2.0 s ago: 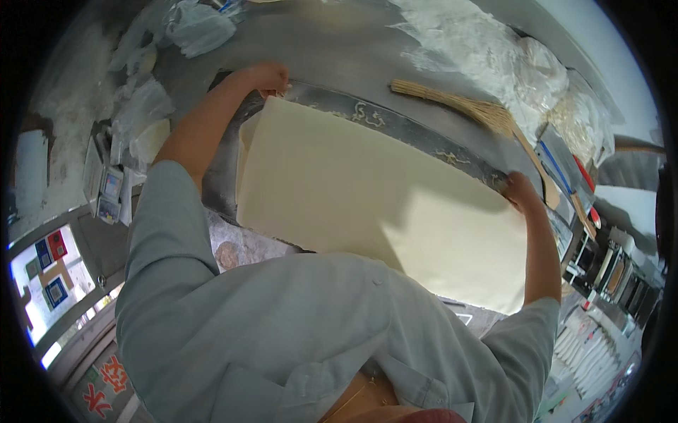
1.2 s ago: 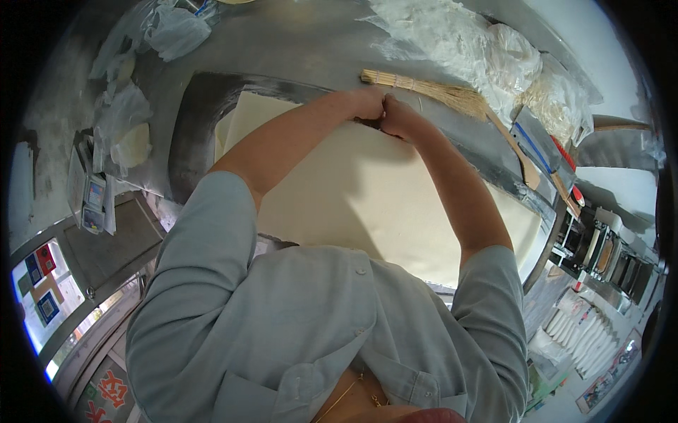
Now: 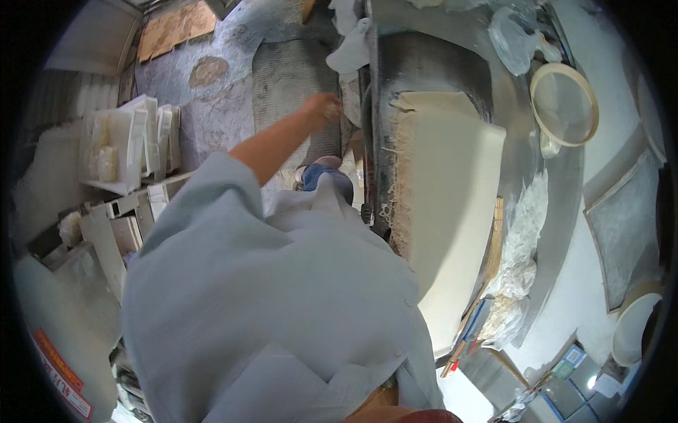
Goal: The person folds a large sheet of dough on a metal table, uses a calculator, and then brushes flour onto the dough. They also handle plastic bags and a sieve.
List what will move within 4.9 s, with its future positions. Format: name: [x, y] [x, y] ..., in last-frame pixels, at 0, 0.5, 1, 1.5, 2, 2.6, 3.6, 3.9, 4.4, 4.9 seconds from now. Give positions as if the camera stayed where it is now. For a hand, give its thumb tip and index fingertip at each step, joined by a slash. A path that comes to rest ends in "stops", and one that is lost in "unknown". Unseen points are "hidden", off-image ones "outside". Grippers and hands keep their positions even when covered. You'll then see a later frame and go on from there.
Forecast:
large layered dough sheet: [447, 211] [447, 211] [447, 211] [447, 211] [447, 211] [447, 211] [447, 198] [421, 236] [420, 233] [429, 234]
left hand: [334, 95]/[338, 99] [361, 113]/[359, 124] [372, 133]/[361, 140] [369, 120]/[362, 126] [369, 125]/[362, 129] [396, 102]/[387, 100] [476, 78]/[477, 71] [485, 226]/[490, 223] [473, 128]/[477, 123] [458, 145]/[467, 147]
right hand: [412, 312]/[404, 316] [386, 329]/[378, 325] [364, 330]/[356, 323] [364, 329]/[363, 320] [371, 331]/[366, 319] [370, 339]/[361, 340] [398, 312]/[395, 306] [432, 348]/[433, 352] [417, 360]/[412, 361] [435, 327]/[431, 331]

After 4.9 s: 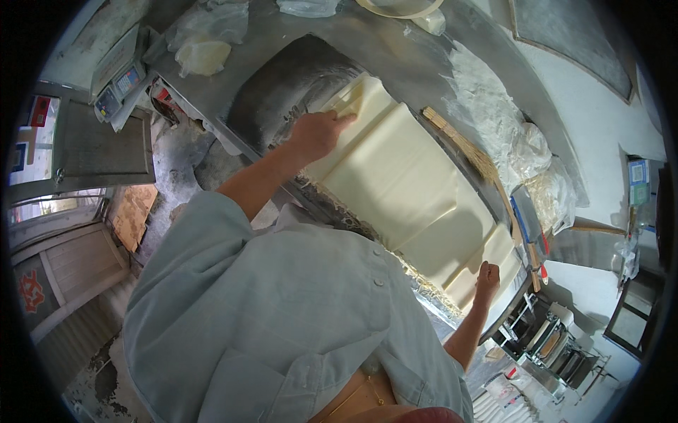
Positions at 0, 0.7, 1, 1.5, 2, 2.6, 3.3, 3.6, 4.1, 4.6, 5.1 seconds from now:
large layered dough sheet: [413, 196] [414, 195] [410, 196] [399, 199] [395, 201] [399, 194] [399, 198] [401, 196] [399, 185] [405, 186] [406, 191]
left hand: [339, 128]/[349, 119] [335, 107]/[337, 99] [334, 108]/[340, 99] [296, 129]/[300, 113] [311, 110]/[318, 95] [305, 136]/[306, 115] [324, 108]/[325, 96] [334, 102]/[345, 91] [335, 103]/[324, 100] [336, 109]/[323, 106] [332, 114]/[322, 105]
right hand: [484, 264]/[484, 269] [500, 281]/[503, 289] [503, 291]/[501, 297] [495, 296]/[498, 301] [488, 271]/[491, 269] [500, 290]/[503, 295] [493, 265]/[488, 269] [486, 272]/[490, 281] [493, 271]/[491, 277] [497, 274]/[494, 277] [498, 277]/[495, 280]

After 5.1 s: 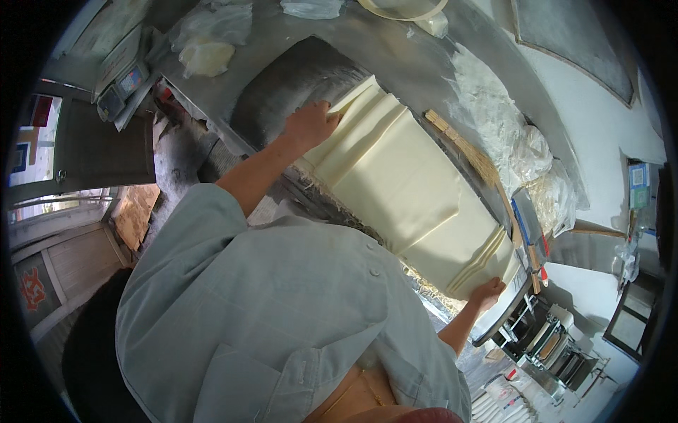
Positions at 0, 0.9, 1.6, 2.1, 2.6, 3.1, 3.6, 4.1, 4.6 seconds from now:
large layered dough sheet: [408, 192] [407, 196] [414, 192] [424, 216] [425, 217] [431, 218] [427, 218] [432, 226] [429, 219]
left hand: [335, 117]/[325, 108] [377, 79]/[362, 85] [332, 125]/[331, 114] [357, 132]/[349, 128] [363, 139]/[347, 130] [365, 137]/[352, 134] [364, 136]/[353, 131] [364, 133]/[362, 127] [362, 132]/[357, 123]
right hand: [498, 279]/[495, 281] [498, 275]/[497, 280] [478, 263]/[486, 267] [500, 288]/[498, 288] [500, 292]/[499, 294] [505, 297]/[506, 296] [493, 293]/[495, 297] [495, 307]/[494, 310] [489, 299]/[484, 304]

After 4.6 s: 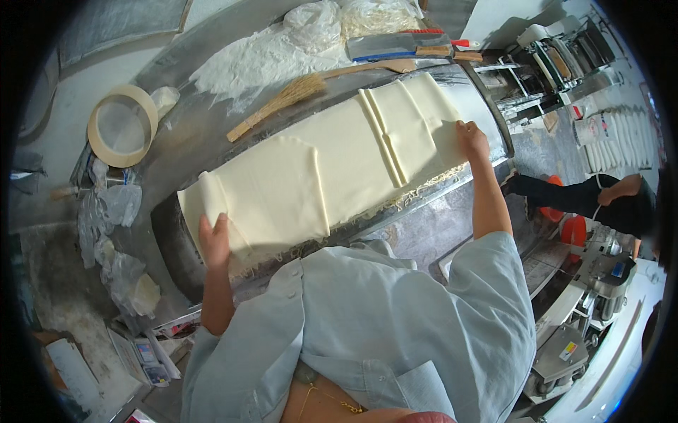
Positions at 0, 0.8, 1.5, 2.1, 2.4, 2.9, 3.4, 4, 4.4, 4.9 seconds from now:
large layered dough sheet: [323, 174] [320, 175] [313, 179] [304, 179] [304, 175] [296, 177] [296, 177] [298, 178] stops
left hand: [221, 215]/[216, 213] [212, 226]/[210, 226] [215, 230]/[213, 235] [216, 228]/[209, 232] [217, 219]/[208, 223] [194, 213]/[192, 219] [225, 210]/[201, 199] [217, 200]/[198, 189] [220, 246]/[202, 233] [227, 220]/[215, 220]
right hand: [459, 124]/[466, 130] [449, 129]/[461, 126] [421, 105]/[427, 87] [413, 111]/[419, 96] [413, 121]/[425, 115] [413, 116]/[425, 114] [418, 115]/[425, 117] [422, 117]/[430, 114] [401, 135]/[409, 122] [393, 130]/[405, 119]

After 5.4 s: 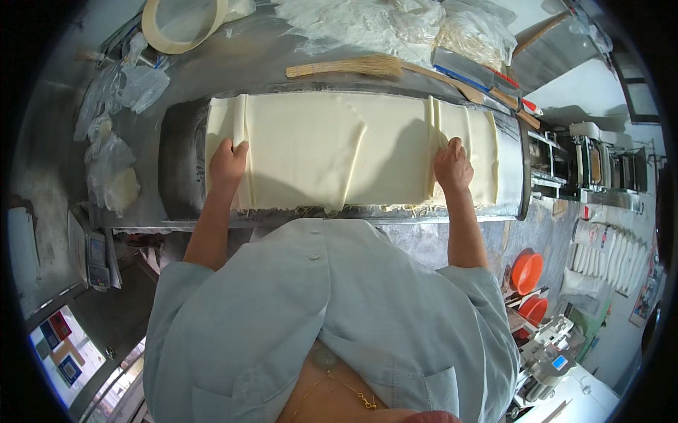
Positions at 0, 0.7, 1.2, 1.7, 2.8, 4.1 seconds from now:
left hand: [244, 143]/[233, 152] [243, 142]/[236, 154] [254, 147]/[233, 141] [222, 143]/[217, 148] [218, 126]/[208, 118] [220, 156]/[210, 154]
right hand: [440, 149]/[452, 144] [492, 149]/[493, 157] [498, 152]/[503, 157] [461, 148]/[471, 147] [472, 145]/[476, 149] [443, 115]/[452, 109]

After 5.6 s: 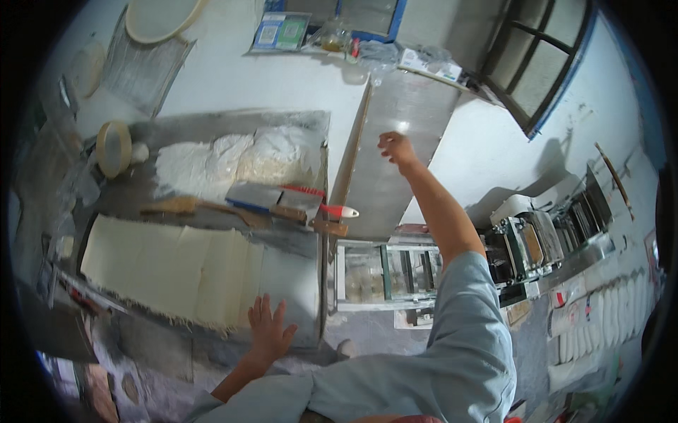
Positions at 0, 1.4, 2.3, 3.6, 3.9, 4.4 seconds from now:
black calculator: hidden [330, 228] [282, 253] [276, 241] [280, 244] [280, 246]
thin clear plastic bag: [378, 60] [337, 223] [291, 257] [253, 204] stops
left hand: [295, 326]/[284, 303] [313, 224]/[309, 224] [248, 259]/[254, 254] [240, 241]/[283, 208] [242, 244]/[287, 210] [241, 246]/[287, 213]
right hand: [379, 140]/[378, 139] [361, 230]/[351, 227] [313, 248]/[311, 252] [314, 288]/[293, 276] [319, 263]/[304, 246] [323, 263]/[308, 248]

